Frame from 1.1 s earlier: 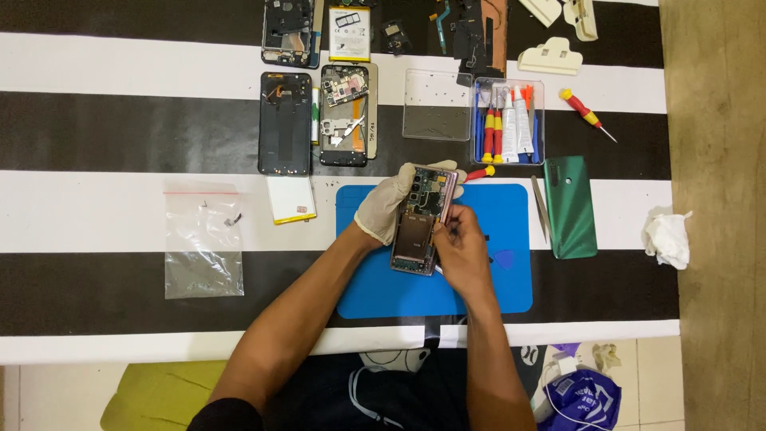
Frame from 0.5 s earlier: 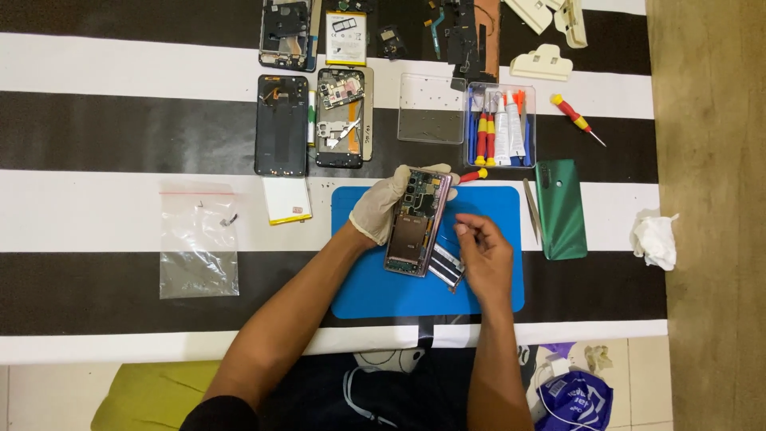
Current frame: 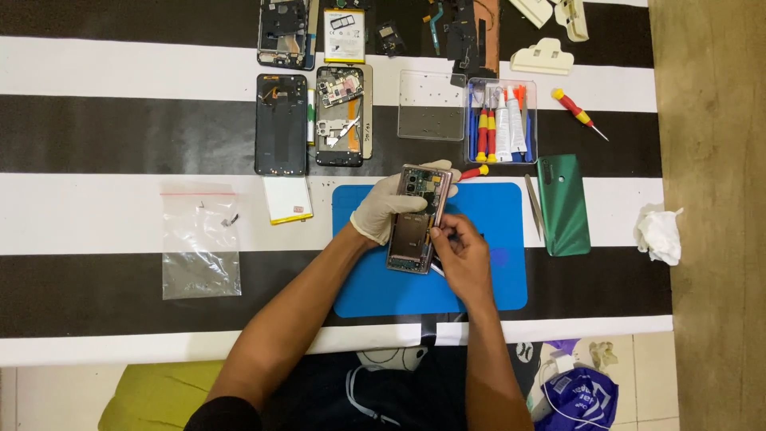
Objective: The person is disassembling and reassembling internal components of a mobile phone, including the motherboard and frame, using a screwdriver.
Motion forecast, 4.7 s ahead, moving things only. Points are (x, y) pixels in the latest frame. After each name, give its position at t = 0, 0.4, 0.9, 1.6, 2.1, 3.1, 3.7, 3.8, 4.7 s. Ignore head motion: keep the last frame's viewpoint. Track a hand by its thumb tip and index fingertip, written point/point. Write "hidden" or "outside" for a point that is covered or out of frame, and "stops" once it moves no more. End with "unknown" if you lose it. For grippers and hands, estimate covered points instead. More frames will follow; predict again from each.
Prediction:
left hand: (440, 204)/(451, 170) (439, 205)/(450, 166) (446, 207)/(450, 166) (459, 202)/(459, 175) (457, 202)/(460, 177) (455, 201)/(458, 176) (454, 199)/(453, 176) (451, 199)/(452, 176) (460, 204)/(461, 180)

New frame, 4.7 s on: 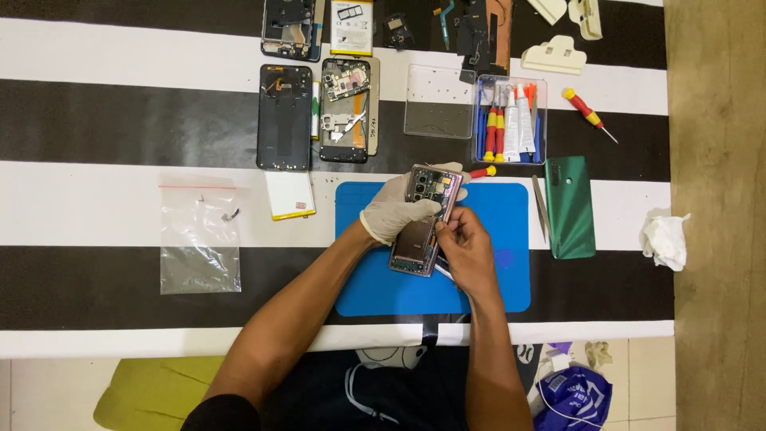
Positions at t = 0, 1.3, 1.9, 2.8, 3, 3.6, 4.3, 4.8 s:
opened pink phone frame with motherboard: (425, 221) (425, 222) (426, 221) (428, 221) (431, 221) (414, 225) (371, 239) (381, 234)
left hand: (471, 206)/(472, 182) (466, 209)/(468, 176) (471, 203)/(471, 180) (478, 206)/(477, 182) (470, 210)/(476, 191) (444, 204)/(448, 154) (383, 221)/(371, 175) (398, 213)/(393, 169)
right hand: (434, 224)/(441, 227) (436, 245)/(439, 216) (434, 242)/(439, 224) (439, 231)/(446, 233) (439, 232)/(444, 234) (435, 242)/(438, 220) (466, 271)/(466, 257) (466, 271)/(462, 260)

